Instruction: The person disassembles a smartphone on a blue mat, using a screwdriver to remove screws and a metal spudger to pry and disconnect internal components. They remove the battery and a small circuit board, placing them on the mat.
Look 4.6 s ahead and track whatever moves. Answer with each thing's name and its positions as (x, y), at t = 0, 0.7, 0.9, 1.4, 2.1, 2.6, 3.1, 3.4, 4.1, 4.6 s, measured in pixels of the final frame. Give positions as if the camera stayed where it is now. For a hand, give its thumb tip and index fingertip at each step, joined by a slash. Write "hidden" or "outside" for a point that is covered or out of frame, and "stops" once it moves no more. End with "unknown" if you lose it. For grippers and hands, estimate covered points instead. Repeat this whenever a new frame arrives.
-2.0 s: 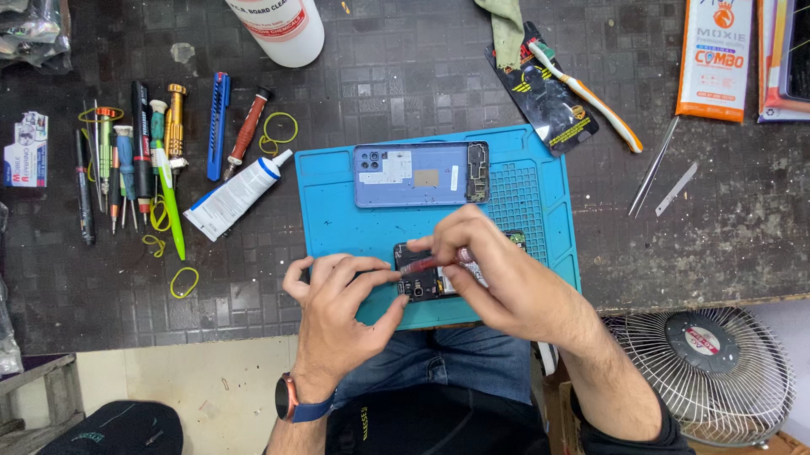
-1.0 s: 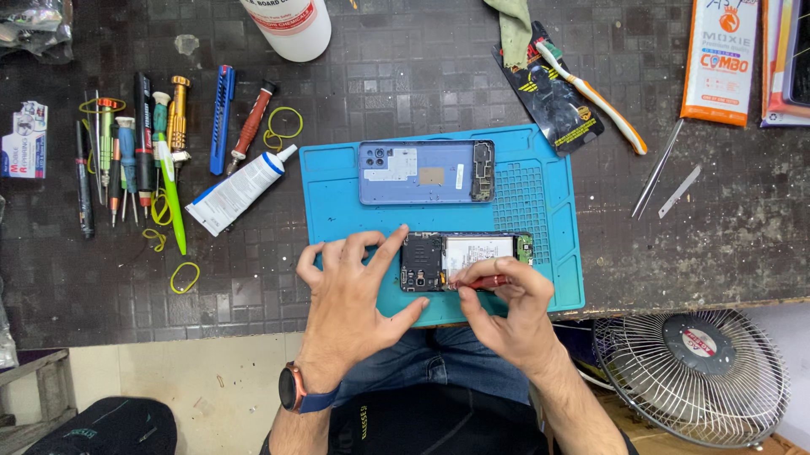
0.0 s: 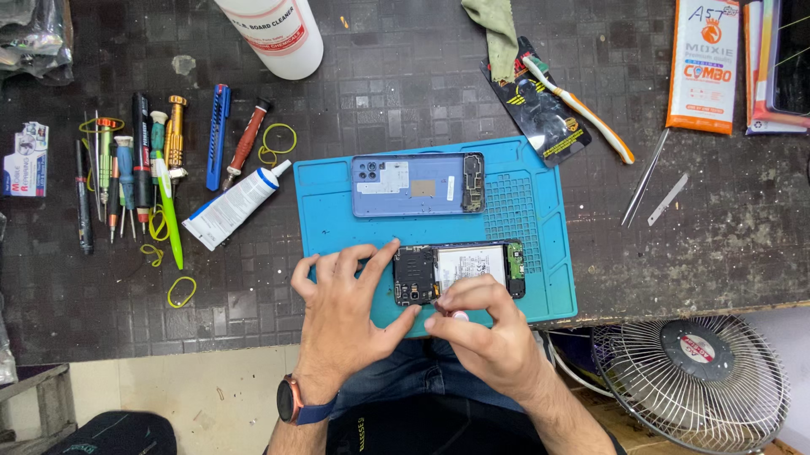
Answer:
red precision screwdriver: (451, 313) (441, 323) (447, 328) (448, 323) (436, 324) (446, 323) (444, 322) (452, 312) (449, 317) (459, 311)
right hand: (439, 319)/(430, 318) (436, 328)/(445, 326) (437, 327)/(451, 331) (436, 321)/(460, 322) (428, 334)/(438, 334) (429, 325)/(453, 326) (430, 325)/(451, 323) (435, 319)/(462, 313) (436, 319)/(459, 315) (446, 313)/(468, 315)

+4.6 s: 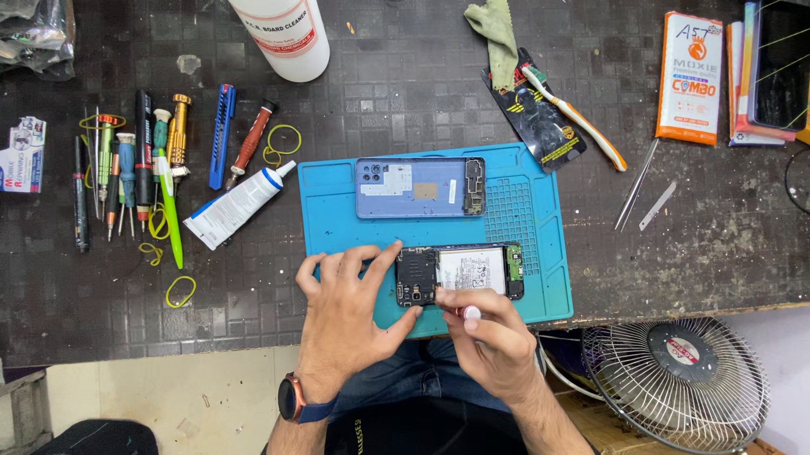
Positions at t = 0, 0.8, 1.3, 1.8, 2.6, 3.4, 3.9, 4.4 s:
red precision screwdriver: (461, 311) (460, 312) (467, 300) (473, 289) (472, 285) (466, 290) (446, 305) (425, 337)
left hand: (417, 314)/(395, 244) (418, 313)/(396, 243) (418, 313)/(396, 243) (413, 316)/(408, 269) (405, 313)/(401, 309) (401, 216)/(394, 190) (381, 291)/(391, 258) (380, 318)/(403, 255)
right hand: (447, 314)/(471, 313) (440, 317)/(471, 310) (453, 311)/(485, 296) (461, 297)/(505, 273) (458, 292)/(510, 267) (453, 297)/(498, 274) (432, 311)/(473, 302) (407, 327)/(433, 347)

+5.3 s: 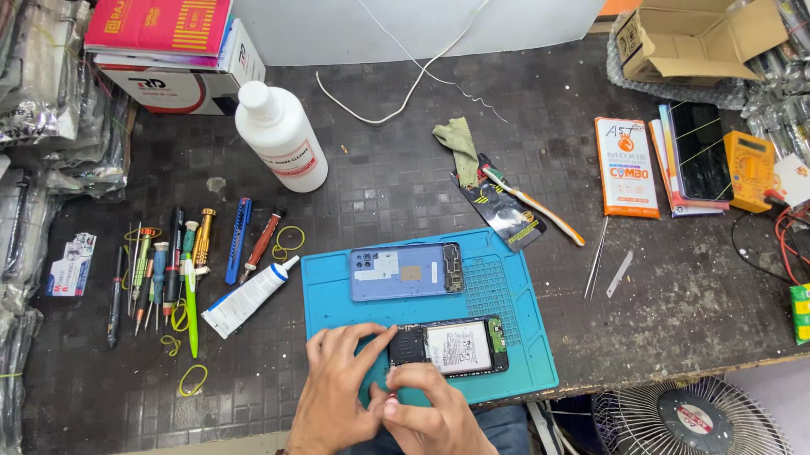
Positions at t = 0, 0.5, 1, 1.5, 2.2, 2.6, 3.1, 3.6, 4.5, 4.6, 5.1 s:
red precision screwdriver: (391, 398) (401, 355) (412, 333) (409, 347) (402, 354) (402, 352) (404, 354) stops
opened smartphone body: (447, 349) (449, 315) (455, 302) stops
left hand: (377, 396)/(391, 332) (376, 357)/(391, 299) (380, 342)/(399, 281) (396, 348)/(404, 290) (398, 351)/(401, 292) stops
right hand: (382, 411)/(396, 407) (396, 366)/(411, 359) (404, 350)/(425, 337) (392, 351)/(413, 348) (393, 364)/(401, 364) (395, 360)/(407, 357) (397, 361)/(404, 359) (400, 358)/(411, 350) (398, 364)/(400, 361) (396, 359)/(409, 354) (402, 357)/(415, 354)

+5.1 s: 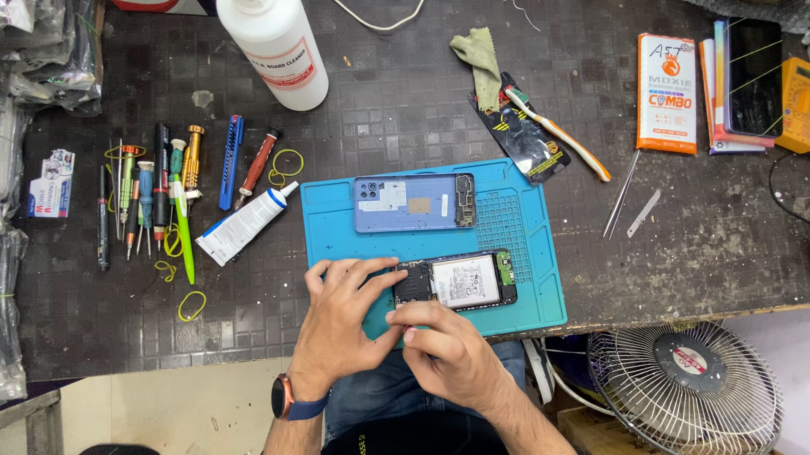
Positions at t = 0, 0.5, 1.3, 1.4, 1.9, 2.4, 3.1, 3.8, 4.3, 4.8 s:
red precision screwdriver: (408, 332) (404, 335) (420, 321) (427, 319) (438, 303) (441, 292) (434, 294) (413, 304) (408, 306) (407, 297)
left hand: (399, 328)/(400, 277) (399, 326)/(400, 277) (403, 324)/(401, 278) (403, 324)/(400, 278) (401, 324)/(400, 312) (391, 309)/(382, 306) (383, 299)/(376, 293) (379, 251)/(375, 240) (368, 254)/(378, 223) (366, 296)/(389, 271)
right hand: (402, 337)/(414, 331) (394, 350)/(406, 339) (415, 333)/(430, 323) (420, 324)/(438, 317) (441, 306)/(470, 290) (439, 298)/(472, 285) (429, 301)/(456, 287) (394, 323)/(417, 304) (395, 313)/(410, 302) (402, 308)/(410, 292)

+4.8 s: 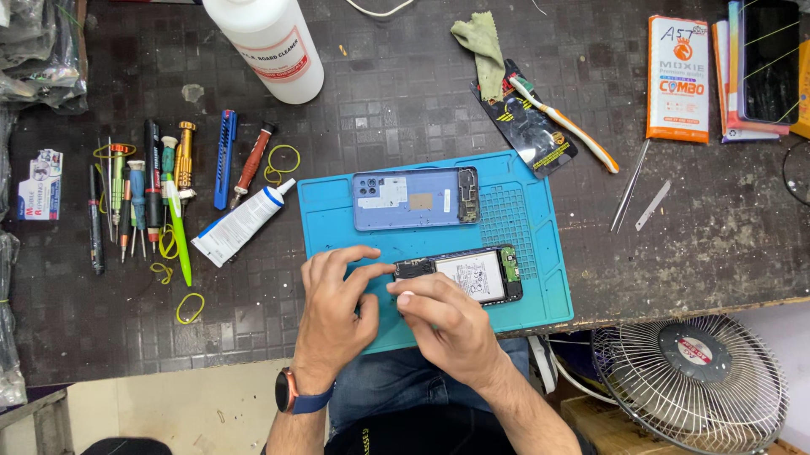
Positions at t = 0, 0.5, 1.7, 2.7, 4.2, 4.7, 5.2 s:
red precision screwdriver: (405, 297) (413, 290) (458, 259) (468, 266) (488, 251) stops
black motherboard cover plate: (415, 270) (415, 270) (415, 270) (415, 270) (430, 305) stops
left hand: (364, 294)/(386, 269) (361, 295)/(387, 271) (399, 301)/(389, 257) (413, 325)/(397, 260) (438, 328)/(420, 266) (430, 323)/(415, 285) (436, 328)/(418, 274)
right hand: (400, 307)/(407, 294) (410, 304)/(421, 292) (446, 268)/(479, 249) (461, 270)/(495, 259) (487, 249)/(519, 225) stops

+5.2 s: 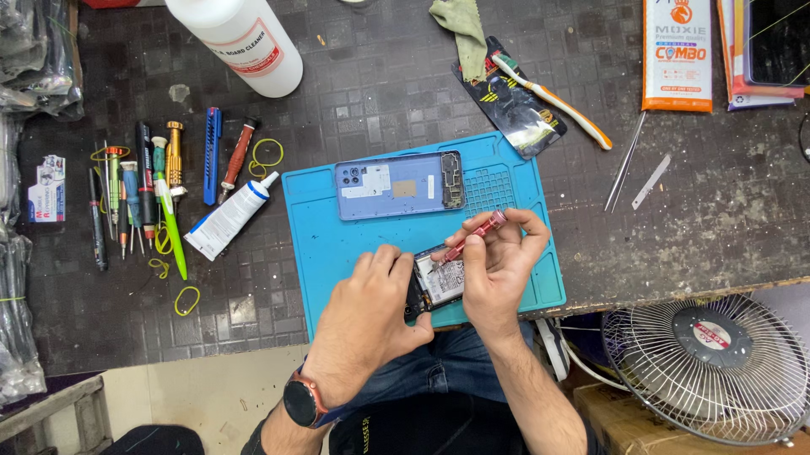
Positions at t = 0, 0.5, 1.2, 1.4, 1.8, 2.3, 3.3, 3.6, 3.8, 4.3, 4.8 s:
black motherboard cover plate: (413, 297) (411, 295) (410, 298) (406, 294) (402, 288) (402, 288) (388, 272) (359, 216) (363, 190) stops
left hand: (422, 320)/(403, 266) (424, 319)/(401, 257) (424, 322)/(407, 260) (422, 320)/(407, 259) (411, 321)/(391, 247) (409, 319)/(396, 263) (396, 304)/(386, 245) (374, 247)/(353, 187) (377, 221)/(352, 161) (386, 253)/(378, 210) (391, 295)/(387, 273)

